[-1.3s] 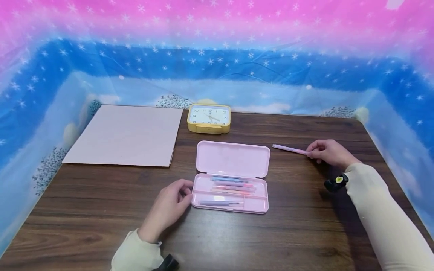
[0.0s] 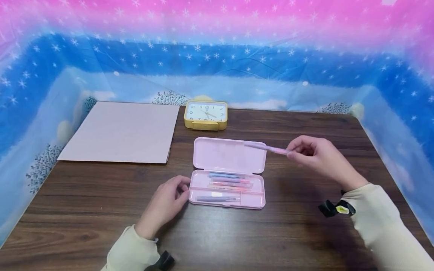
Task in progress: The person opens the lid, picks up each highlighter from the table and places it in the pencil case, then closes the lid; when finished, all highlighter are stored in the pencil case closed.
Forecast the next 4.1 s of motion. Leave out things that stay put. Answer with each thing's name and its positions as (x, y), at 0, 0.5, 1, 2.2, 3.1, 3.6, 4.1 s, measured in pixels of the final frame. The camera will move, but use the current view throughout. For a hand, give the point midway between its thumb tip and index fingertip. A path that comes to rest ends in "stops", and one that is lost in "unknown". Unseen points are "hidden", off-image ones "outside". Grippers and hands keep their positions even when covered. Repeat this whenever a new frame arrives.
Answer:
pink-purple highlighter pen: (267, 148) (219, 188) (220, 181) (218, 192) stops
right hand: (280, 153) (252, 172) (239, 173) (234, 188) (251, 160) (260, 144) (258, 147)

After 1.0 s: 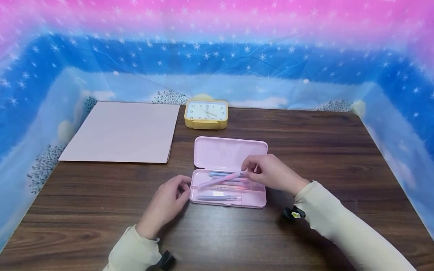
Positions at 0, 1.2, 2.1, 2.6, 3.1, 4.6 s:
pink-purple highlighter pen: (221, 180) (219, 191) (217, 194) (217, 194) (217, 194) hidden
pink hinged pencil case: (229, 173) (229, 173) (229, 173) (229, 173) (229, 172) (229, 187)
right hand: (240, 172) (235, 187) (251, 158) (261, 143) (259, 145) (257, 183)

